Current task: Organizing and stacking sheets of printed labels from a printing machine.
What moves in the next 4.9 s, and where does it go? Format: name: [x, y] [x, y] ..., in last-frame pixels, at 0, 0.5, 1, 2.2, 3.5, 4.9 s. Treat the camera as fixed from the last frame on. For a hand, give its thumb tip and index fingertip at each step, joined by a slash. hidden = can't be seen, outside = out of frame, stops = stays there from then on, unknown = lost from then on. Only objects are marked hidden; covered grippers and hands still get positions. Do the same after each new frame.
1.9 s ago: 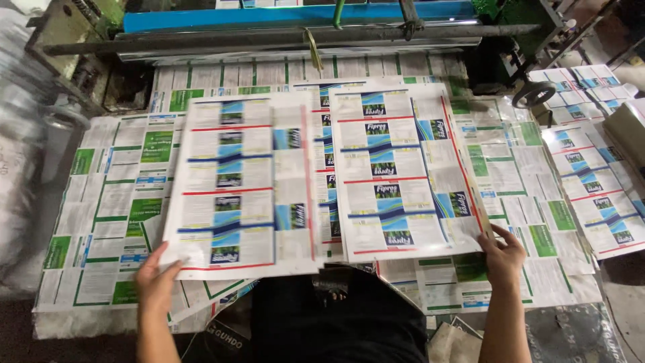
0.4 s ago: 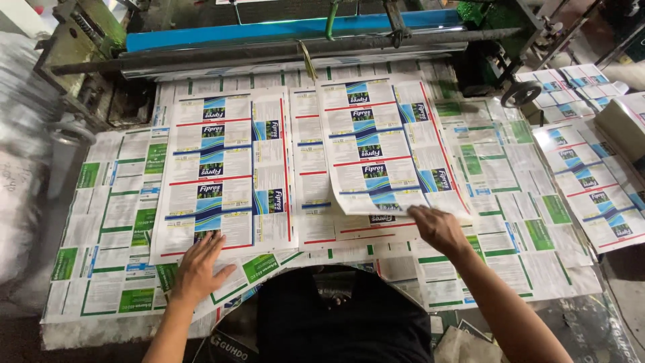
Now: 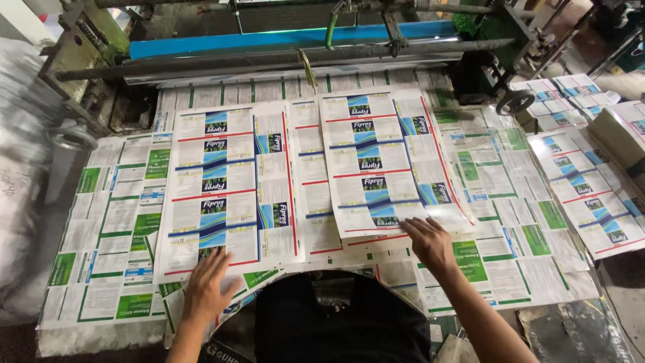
printed Fipros label sheet: [388, 161] [379, 133] [374, 102] outside stops
printed Fipros label sheet: [230, 188] [230, 195] [238, 195] [238, 163] [251, 6] [251, 6]
printed Fipros label sheet: hidden [399, 200] [399, 200] [399, 200] [375, 150] [386, 172]
printed Fipros label sheet: hidden hidden hidden [243, 270] [228, 222] [233, 209]
left hand: [241, 279]/[229, 252] [238, 282]/[228, 264] [248, 300]/[237, 275] [233, 245]/[239, 242] [264, 298]/[252, 266] [245, 289]/[249, 275]
right hand: [415, 229]/[402, 223] [396, 198]/[386, 187] [393, 186]/[393, 169] [396, 183]/[395, 174] [383, 256]/[384, 215] [403, 262]/[388, 243]

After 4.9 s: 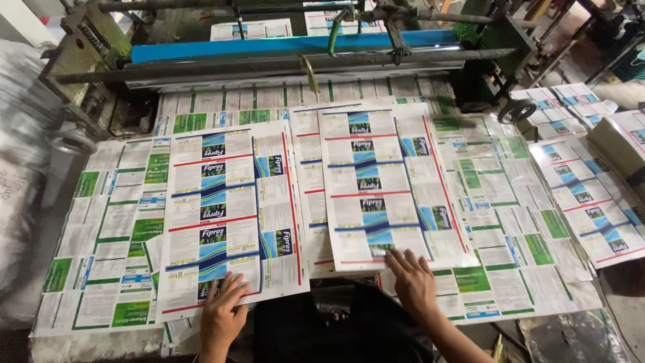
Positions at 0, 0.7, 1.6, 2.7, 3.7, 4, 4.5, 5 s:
printed Fipros label sheet: [390, 187] [385, 140] [342, 23] [342, 23] [342, 23] [342, 23] hidden hidden
printed Fipros label sheet: [232, 217] [230, 220] [246, 191] [252, 138] [260, 20] stops
printed Fipros label sheet: hidden [380, 215] [380, 215] [370, 187] [394, 195] [377, 206] [384, 170] [384, 142]
left hand: [243, 299]/[247, 284] [241, 304]/[243, 287] [231, 269]/[238, 255] [267, 230]/[262, 211] [270, 289]/[259, 266] stops
right hand: [403, 272]/[388, 253] [383, 205]/[376, 189] [386, 202]/[388, 184] [383, 206]/[382, 194] [452, 246]/[435, 232] [400, 296]/[393, 269] [398, 243]/[390, 222] [388, 199]/[386, 185]

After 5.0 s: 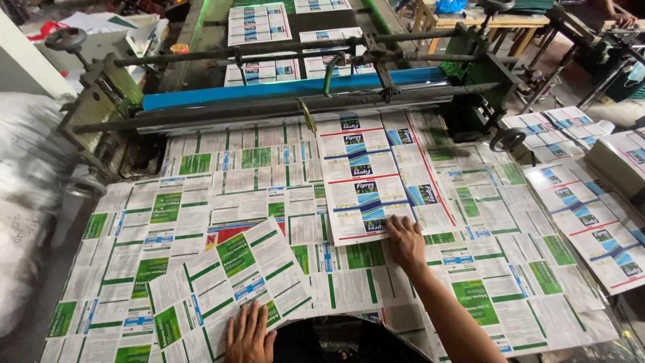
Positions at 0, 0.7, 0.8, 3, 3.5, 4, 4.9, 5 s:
printed Fipros label sheet: [381, 177] [380, 154] [380, 154] hidden hidden hidden hidden hidden
stack of printed Fipros label sheets: [591, 222] [591, 222] [591, 222] [591, 222] [591, 222] [591, 222] [617, 194] [617, 195]
left hand: [274, 330]/[264, 305] [274, 330]/[265, 304] [287, 317]/[280, 300] [433, 302]/[435, 302] outside/[532, 358] [613, 350]/[600, 345] [602, 266]/[610, 274] [602, 266]/[610, 274]
right hand: [391, 231]/[388, 217] [451, 273]/[453, 256] [502, 328]/[508, 316] unknown

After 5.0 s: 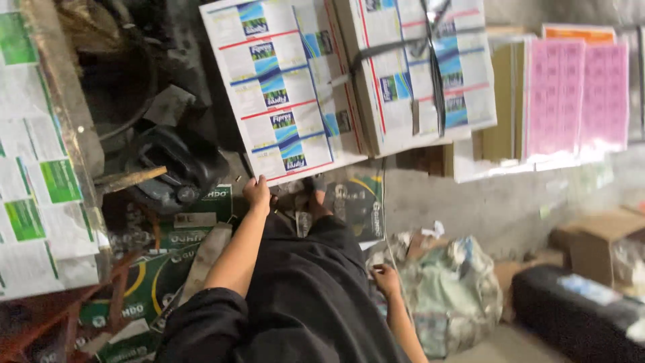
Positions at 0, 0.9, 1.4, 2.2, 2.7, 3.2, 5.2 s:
stack of printed Fipros label sheets: [284, 89] [303, 88] [306, 100] [310, 149] [209, 208] outside outside
left hand: [263, 171]/[266, 180] [286, 163]/[279, 165] [281, 176]/[278, 170] [272, 212]/[253, 200] [148, 348]/[144, 320] outside outside
right hand: [373, 264]/[375, 263] [404, 222]/[407, 218] [401, 179]/[380, 185] [367, 178]/[367, 174] unknown

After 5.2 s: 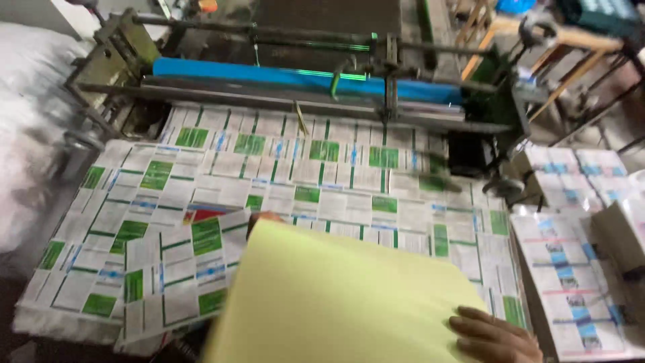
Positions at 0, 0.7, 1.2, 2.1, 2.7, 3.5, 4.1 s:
stack of printed Fipros label sheets: [353, 297] [231, 238] [220, 271] [227, 274] [218, 277] [186, 224] [189, 237]
left hand: [275, 256]/[262, 228] [174, 237]/[167, 225] [176, 245]/[151, 228] outside [162, 338]/[154, 330] [104, 311]/[66, 310] [100, 304]/[55, 296]

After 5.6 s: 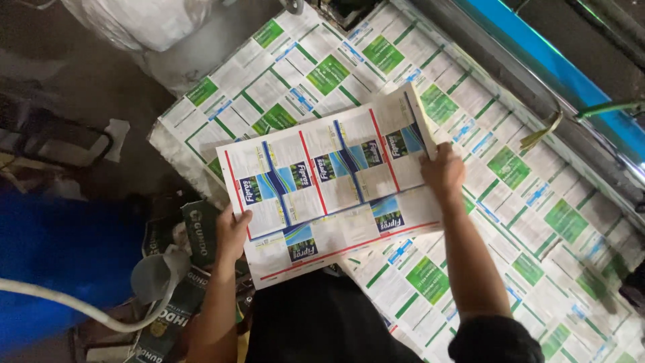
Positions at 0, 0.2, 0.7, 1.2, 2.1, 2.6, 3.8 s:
stack of printed Fipros label sheets: [331, 187] [332, 187] [336, 193] [324, 196] [315, 194] [312, 194] [352, 166]
left hand: [250, 211]/[249, 201] [249, 213]/[248, 201] [248, 218]/[250, 207] [241, 220]/[241, 211] [232, 219]/[235, 208] [238, 220]/[234, 203] [304, 224]/[285, 213]
right hand: [423, 157]/[437, 151] [427, 154]/[431, 154] [430, 161]/[436, 160] [421, 166]/[436, 163] [413, 167]/[435, 160] [408, 171]/[433, 164] [420, 104]/[444, 77]

